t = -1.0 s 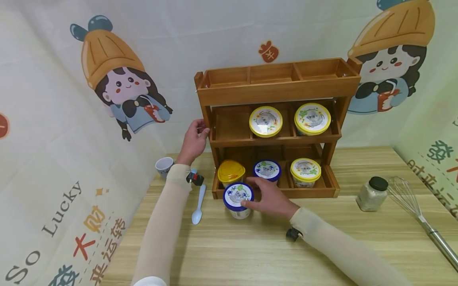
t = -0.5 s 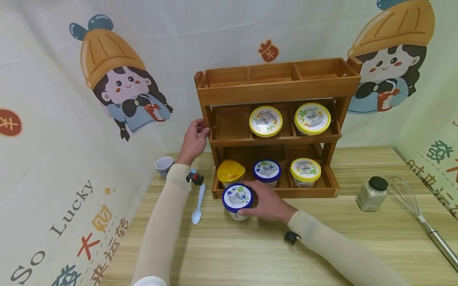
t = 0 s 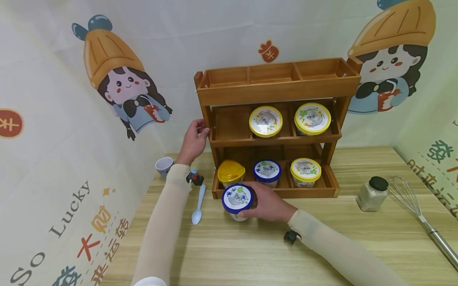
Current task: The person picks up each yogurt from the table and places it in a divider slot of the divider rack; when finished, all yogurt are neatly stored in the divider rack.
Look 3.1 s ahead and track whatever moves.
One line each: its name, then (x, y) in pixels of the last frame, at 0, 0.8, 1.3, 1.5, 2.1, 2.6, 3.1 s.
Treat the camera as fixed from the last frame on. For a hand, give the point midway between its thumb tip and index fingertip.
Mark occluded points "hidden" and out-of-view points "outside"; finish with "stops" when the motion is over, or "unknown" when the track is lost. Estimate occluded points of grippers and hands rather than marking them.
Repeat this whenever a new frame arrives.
yogurt cup with blue-rimmed lid: (238, 201) (238, 185) (236, 164) (236, 155) (232, 131) (230, 126) (225, 124)
right hand: (235, 194) (235, 179) (235, 161) (234, 152) (231, 133) (229, 130) (224, 126)

